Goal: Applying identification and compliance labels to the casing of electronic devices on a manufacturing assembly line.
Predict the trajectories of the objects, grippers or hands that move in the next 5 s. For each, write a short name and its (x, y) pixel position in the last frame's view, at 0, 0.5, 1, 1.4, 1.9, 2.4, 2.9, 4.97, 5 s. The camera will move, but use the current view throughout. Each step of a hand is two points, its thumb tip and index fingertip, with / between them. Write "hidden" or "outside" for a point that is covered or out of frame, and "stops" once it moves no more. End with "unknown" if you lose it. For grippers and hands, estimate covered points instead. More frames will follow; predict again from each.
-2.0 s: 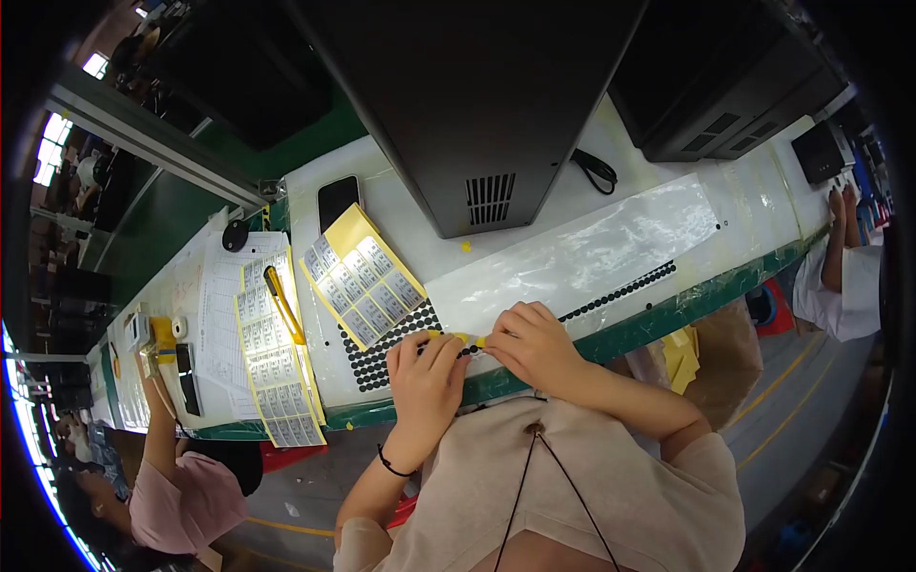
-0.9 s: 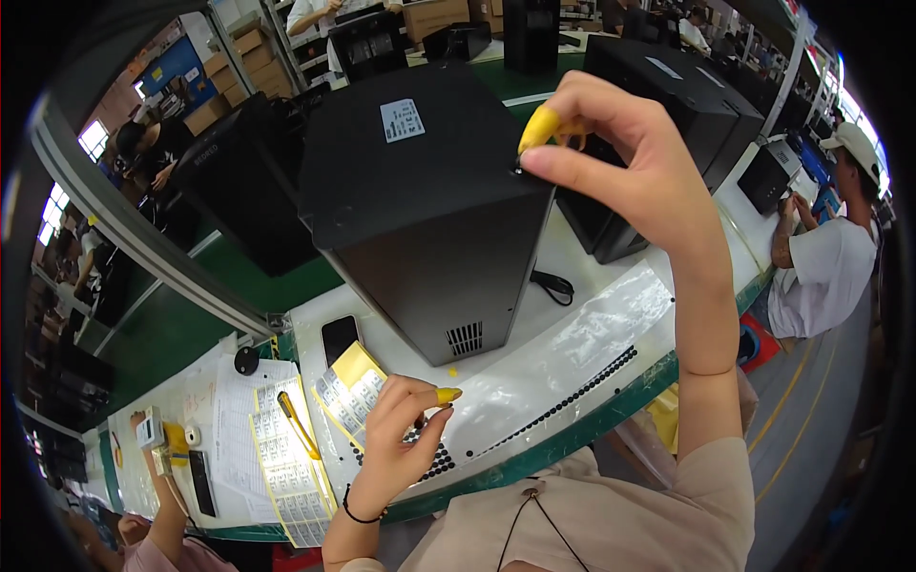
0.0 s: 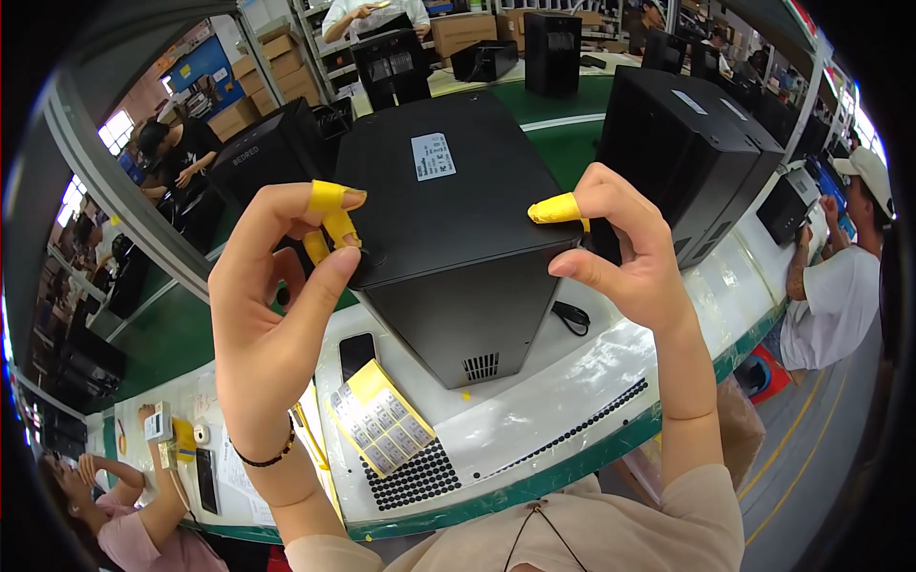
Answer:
black dehumidifier unit: (451, 243) (451, 243) (451, 243) (451, 243) (451, 243) (451, 243) (451, 243) (559, 193) (564, 187)
round black foot pad: (358, 250) (377, 254) stops
left hand: (351, 248)/(344, 204) (353, 264)/(368, 220) (290, 275)/(268, 250) (268, 248)/(197, 221) (290, 245)/(229, 215) (332, 148)/(298, 111) (361, 111)/(348, 77) (469, 254)/(489, 245) (480, 243)/(501, 236)
right hand: (544, 297)/(548, 220) (547, 295)/(548, 217) (533, 95)/(531, 84) (486, 88)/(482, 76) (476, 93)/(471, 99) (460, 97)/(441, 81) (469, 97)/(444, 64) (609, 291)/(621, 270) (601, 291)/(621, 266)

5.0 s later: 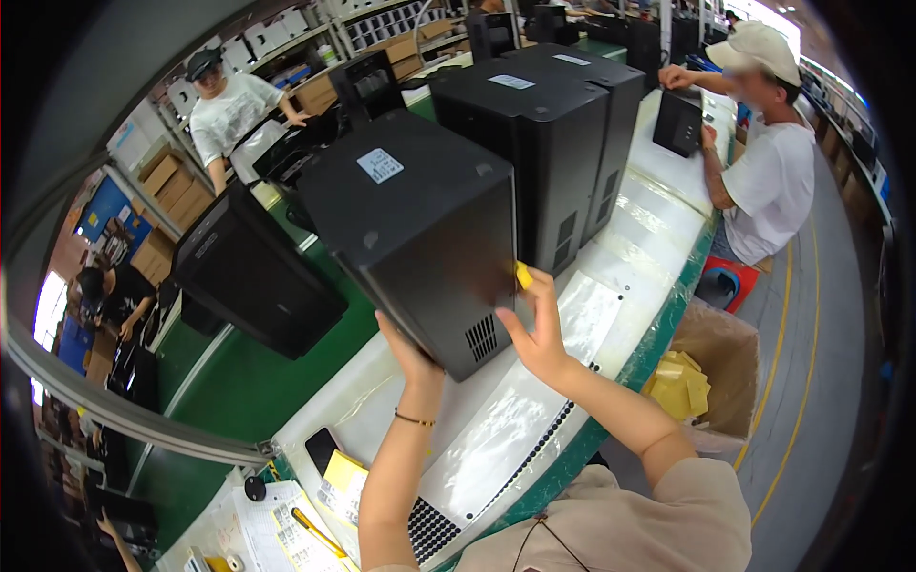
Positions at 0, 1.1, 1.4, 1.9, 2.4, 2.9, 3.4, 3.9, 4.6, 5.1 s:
black dehumidifier unit: (418, 237) (513, 159) stops
black dehumidifier unit: (258, 275) (258, 275) (258, 275) (274, 250) (383, 346) (384, 279) (440, 258) (428, 280) (360, 346) (360, 346)
small yellow sheet of labels: (342, 483) (342, 483) (342, 483) (342, 483) (342, 483) (342, 483) (342, 483) (373, 489) (417, 515) (422, 505)
left hand: (381, 312)/(400, 294) (448, 206)/(433, 213) (179, 258)/(176, 274) (209, 252)/(200, 259) (312, 371)/(339, 354) (402, 382)/(298, 357) (348, 469)/(326, 452) (347, 498)/(318, 494) (429, 510)/(416, 512) (415, 495)/(407, 497)
right hand: (502, 312)/(512, 280) (591, 206)/(615, 190) (571, 238)/(579, 217) (435, 242)/(428, 230) (425, 247)/(417, 277) (424, 268)/(410, 260) (478, 277)/(474, 250) (509, 340)/(494, 311) (452, 484)/(437, 482) (461, 499)/(455, 503)

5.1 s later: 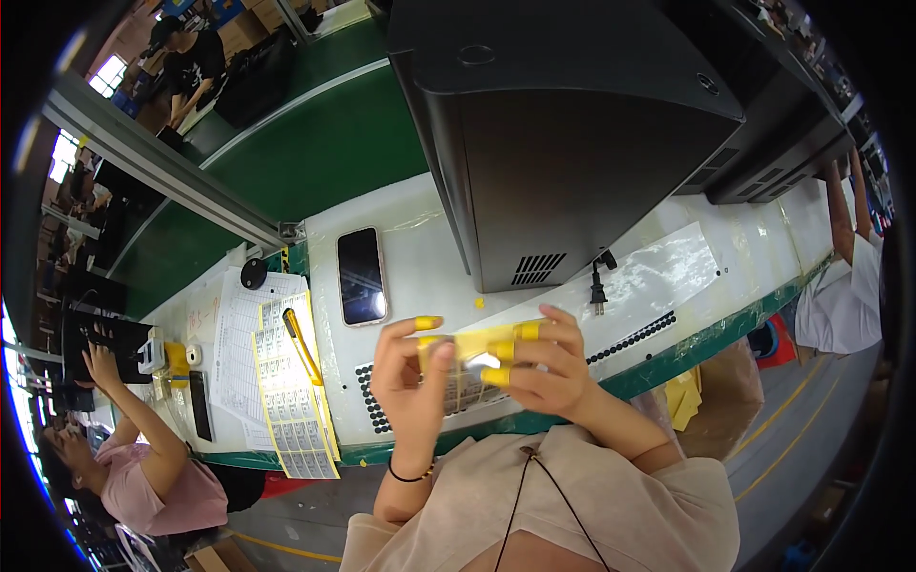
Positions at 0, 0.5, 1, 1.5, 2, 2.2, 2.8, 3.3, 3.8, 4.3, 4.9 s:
black dehumidifier unit: (558, 136) (558, 136) (558, 136) (559, 113) (557, 226) (568, 228) (559, 237) (565, 234) (591, 137) (544, 96) (544, 96)
small yellow sheet of labels: (472, 366) (401, 343) (390, 305) stops
silver compliance label: hidden (629, 326) (681, 61) (545, 15) (617, 255) (628, 269) (616, 280) (615, 310) (536, 5) stops
long white backing sheet with black dots: (627, 300) (627, 300) (627, 300) (627, 300) (627, 300) (627, 300) (627, 300) (627, 300) (627, 300) (576, 320) (600, 312)
left hand: (453, 350)/(443, 347) (380, 375)/(371, 377) (347, 190)/(280, 134) (503, 153)/(355, 7) (538, 504)/(254, 314) (569, 497)/(288, 278) (548, 493)/(294, 269) (534, 506)/(286, 309) (498, 80)/outside (395, 295)/(338, 213) (551, 327)/(567, 317)
right hand: (498, 376)/(496, 379) (653, 346)/(662, 339) (720, 4)/outside outside (701, 190)/outside (717, 224)/(748, 20) (697, 220)/(740, 48) (713, 298)/(682, 255) (824, 260)/(848, 202) (503, 412)/(496, 403) (703, 279)/(709, 272)

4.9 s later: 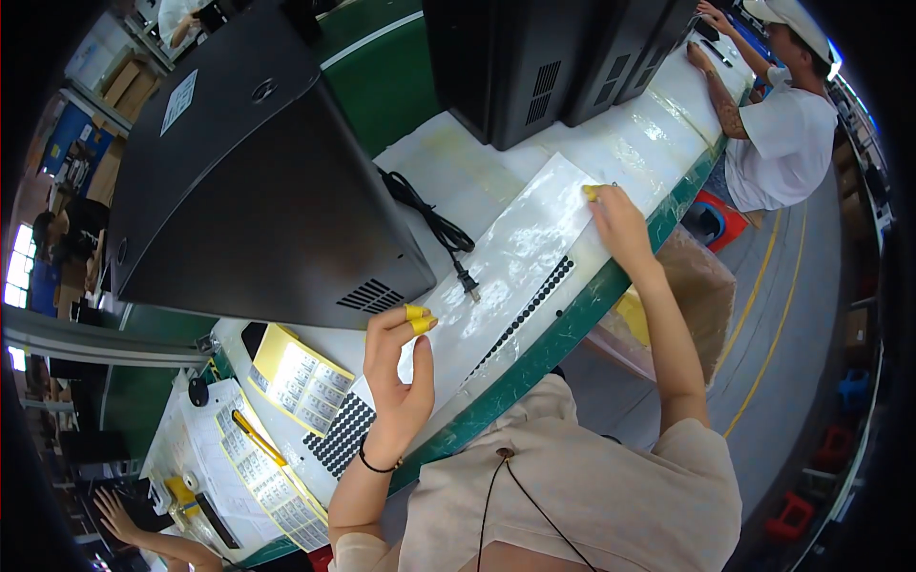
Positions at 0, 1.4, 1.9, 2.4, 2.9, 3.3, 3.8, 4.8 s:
long white backing sheet with black dots: (508, 286) (480, 290) (480, 290) (480, 290) (480, 290) (480, 290) (498, 279) (577, 297)
round black foot pad: hidden (328, 97) (344, 108) (330, 106) stops
right hand: (594, 207)/(598, 197) (299, 86)/(288, 47) (315, 83)/(314, 76) outside (267, 2)/outside outside (547, 223)/(566, 184) (703, 250)/(699, 240)

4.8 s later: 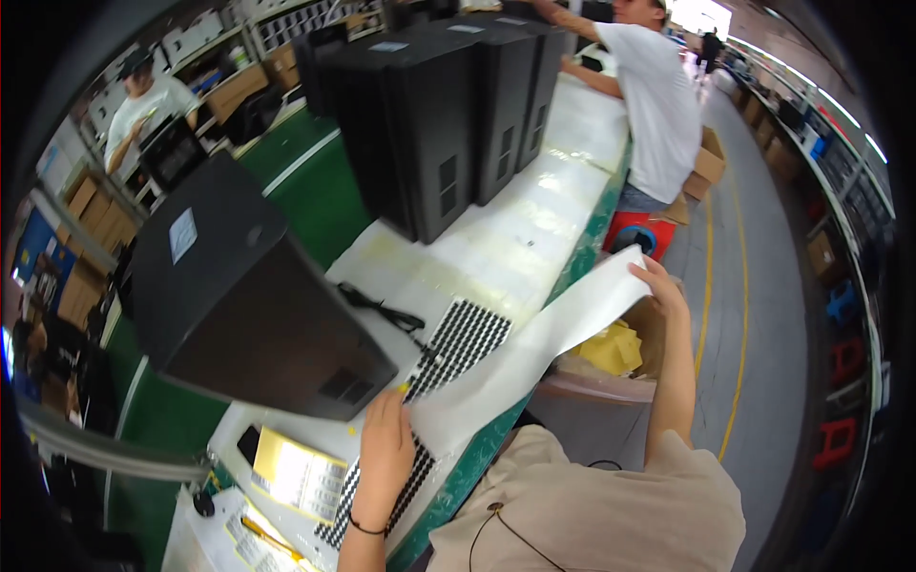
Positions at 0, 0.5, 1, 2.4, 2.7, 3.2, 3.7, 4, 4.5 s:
long white backing sheet with black dots: (530, 350) (628, 382) hidden hidden hidden hidden hidden hidden hidden
left hand: (399, 413)/(403, 393) (398, 430)/(405, 405) (373, 418)/(373, 399) (128, 232)/(116, 196) (150, 220)/(145, 184) (118, 269)/(106, 221) (219, 493)/(214, 490) (224, 484)/(220, 484) (225, 491)/(222, 485)
right hand: (629, 267)/(624, 260) (659, 396)/(659, 396) (644, 237)/(649, 231) (427, 299)/(430, 276) (432, 295)/(435, 270) (440, 295)/(439, 269) (414, 340)/(409, 321) (403, 359)/(394, 344) (412, 359)/(405, 350)

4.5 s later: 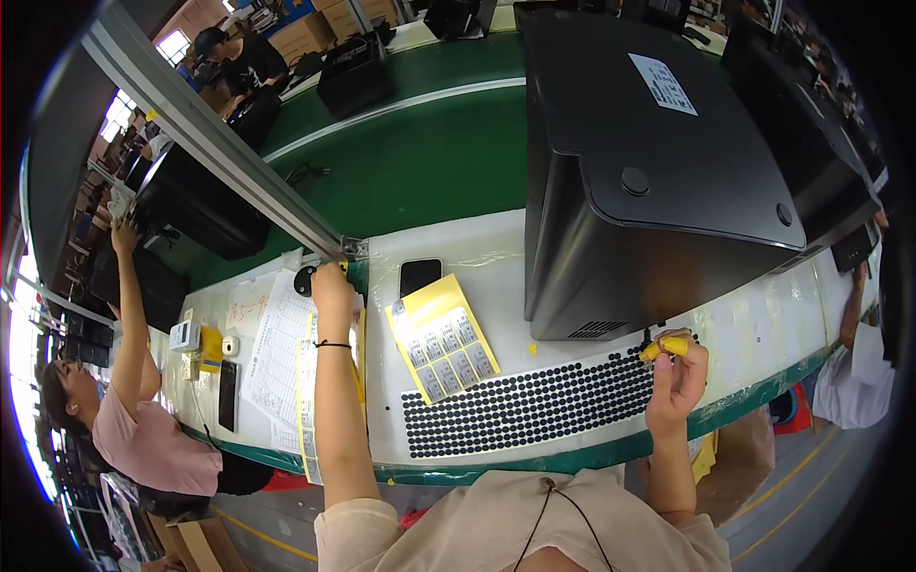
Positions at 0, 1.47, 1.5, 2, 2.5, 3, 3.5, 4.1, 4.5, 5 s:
black dehumidifier unit: (647, 186) (647, 186) (647, 186) (647, 186) (647, 186) (647, 186) (647, 186) (610, 206) stops
left hand: (336, 284)/(338, 277) (524, 405)/(515, 393) (531, 409)/(522, 397) (560, 414)/(560, 399) (584, 394)/(587, 385) (559, 377)/(562, 362) (547, 371)/(549, 359) (460, 214)/(487, 198) (463, 215)/(504, 206) (476, 208)/(507, 203)
right hand: (659, 357)/(664, 347) (545, 408)/(550, 397) (543, 411)/(550, 400) (567, 411)/(581, 402) (597, 399)/(607, 388) (650, 330)/(664, 328) (654, 331)/(670, 327) (652, 324)/(676, 289) (643, 327)/(668, 295) (647, 326)/(666, 304)

